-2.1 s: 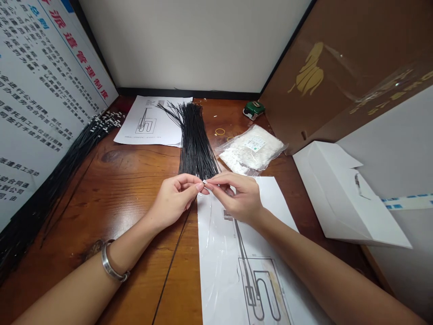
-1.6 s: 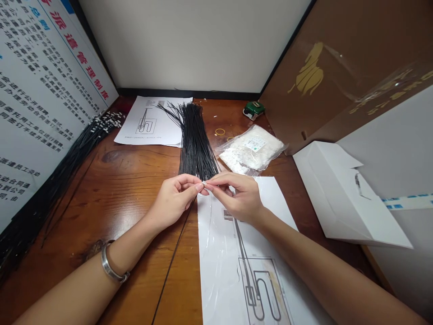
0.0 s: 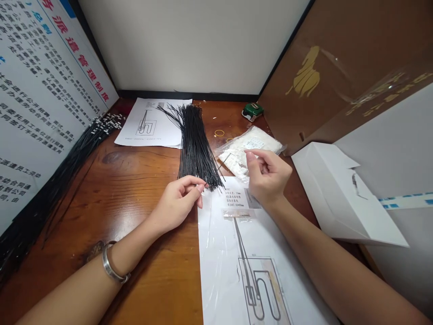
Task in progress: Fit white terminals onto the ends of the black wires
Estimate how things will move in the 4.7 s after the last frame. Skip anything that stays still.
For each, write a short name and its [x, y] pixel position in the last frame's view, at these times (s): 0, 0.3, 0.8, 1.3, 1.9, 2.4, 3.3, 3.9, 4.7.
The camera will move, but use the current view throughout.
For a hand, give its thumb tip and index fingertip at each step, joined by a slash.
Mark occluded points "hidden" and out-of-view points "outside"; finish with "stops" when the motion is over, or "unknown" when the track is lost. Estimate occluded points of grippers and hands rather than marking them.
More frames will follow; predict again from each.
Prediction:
black wire: [167, 239] [170, 233] [142, 206] [108, 206] [71, 206] stops
small white terminal: [206, 186] [222, 145] [190, 133] hidden hidden hidden hidden hidden hidden
black wire: hidden hidden hidden hidden [217, 161] [213, 205] [178, 208] [202, 206] [177, 245]
left hand: [206, 184]/[208, 189] [200, 184]/[202, 182] [167, 161]/[168, 155] [119, 146]/[122, 136] [219, 192]/[217, 194] [221, 248]/[229, 259] [180, 194]/[175, 200] [210, 222]/[203, 225] [212, 195]/[213, 206]
right hand: [249, 155]/[243, 156] [248, 161]/[244, 161] [240, 161]/[236, 159] [242, 158]/[238, 158] [242, 160]/[239, 161] [246, 158]/[242, 159] [249, 156]/[248, 160] [209, 202]/[202, 202] [220, 183]/[217, 183]

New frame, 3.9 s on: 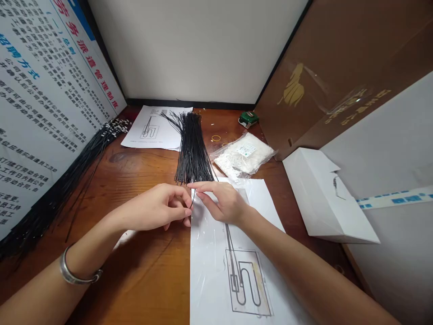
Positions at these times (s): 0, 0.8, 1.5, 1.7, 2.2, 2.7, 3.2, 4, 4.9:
black wire: [192, 199] [169, 232] [171, 237] [171, 239] [171, 241] [156, 243] stops
small white terminal: hidden [205, 173] [205, 176] [206, 176] [200, 177] stops
left hand: [197, 211]/[192, 215] [203, 190]/[203, 201] [197, 175]/[195, 179] [199, 178]/[200, 175] [200, 179]/[198, 183] [200, 181]/[200, 185] [200, 181]/[199, 187] [203, 181]/[201, 189] [201, 181]/[200, 183]
right hand: [199, 197]/[192, 195] [209, 180]/[206, 179] [198, 195]/[192, 196] [208, 179]/[203, 179] [204, 181]/[199, 178] [205, 181]/[197, 179] [205, 182]/[199, 182] [205, 183]/[199, 184] [203, 179]/[200, 179]

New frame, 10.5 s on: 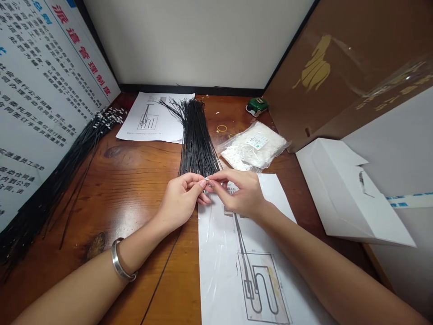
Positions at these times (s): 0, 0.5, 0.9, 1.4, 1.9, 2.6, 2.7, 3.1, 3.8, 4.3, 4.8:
black wire: [170, 255] [173, 254] [173, 254] [170, 254] [176, 233] [160, 241] [151, 236] [65, 194] [73, 199] stops
small white terminal: [207, 179] [208, 177] [208, 178] [213, 183] [213, 143] [206, 137] [189, 143] hidden hidden hidden hidden
black wire: hidden hidden hidden hidden [216, 155] [217, 155] [217, 155] [217, 154] [217, 160] [210, 172] [208, 190]
left hand: [210, 179]/[208, 184] [211, 178]/[208, 182] [213, 179]/[210, 184] [214, 184]/[214, 187] [202, 178]/[206, 171] [193, 169]/[197, 168] [182, 168]/[188, 166] [92, 143]/[96, 139] [215, 178]/[215, 178] [218, 183]/[216, 198] [217, 183]/[221, 196]
right hand: [213, 181]/[209, 184] [214, 180]/[208, 180] [214, 181]/[205, 182] [229, 162]/[224, 162] [229, 170]/[222, 164] [226, 168]/[225, 174] [226, 167]/[226, 175] [223, 168]/[225, 177] [217, 184]/[218, 190] [216, 178]/[206, 171] [217, 180]/[202, 174]

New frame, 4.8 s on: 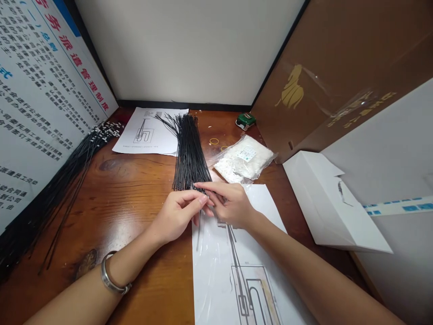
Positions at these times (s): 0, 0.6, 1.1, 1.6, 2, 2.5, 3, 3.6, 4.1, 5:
black wire: [201, 203] [205, 222] [202, 231] [202, 236] [192, 239] [171, 251] [168, 258] [165, 258] [165, 258] [161, 261]
left hand: [209, 196]/[213, 209] [207, 193]/[211, 208] [209, 198]/[211, 216] [210, 198]/[207, 218] [208, 194]/[209, 211] [205, 191]/[197, 202] [207, 192]/[206, 195] [207, 193]/[204, 196] [206, 191]/[204, 191] [205, 191]/[202, 192]
right hand: [210, 193]/[195, 187] [208, 192]/[196, 185] [208, 191]/[195, 184] [209, 191]/[196, 183] [211, 189]/[198, 179] [212, 191]/[196, 182] [212, 194]/[197, 183] [211, 190]/[203, 180] [216, 183]/[211, 176] [215, 188]/[222, 196]

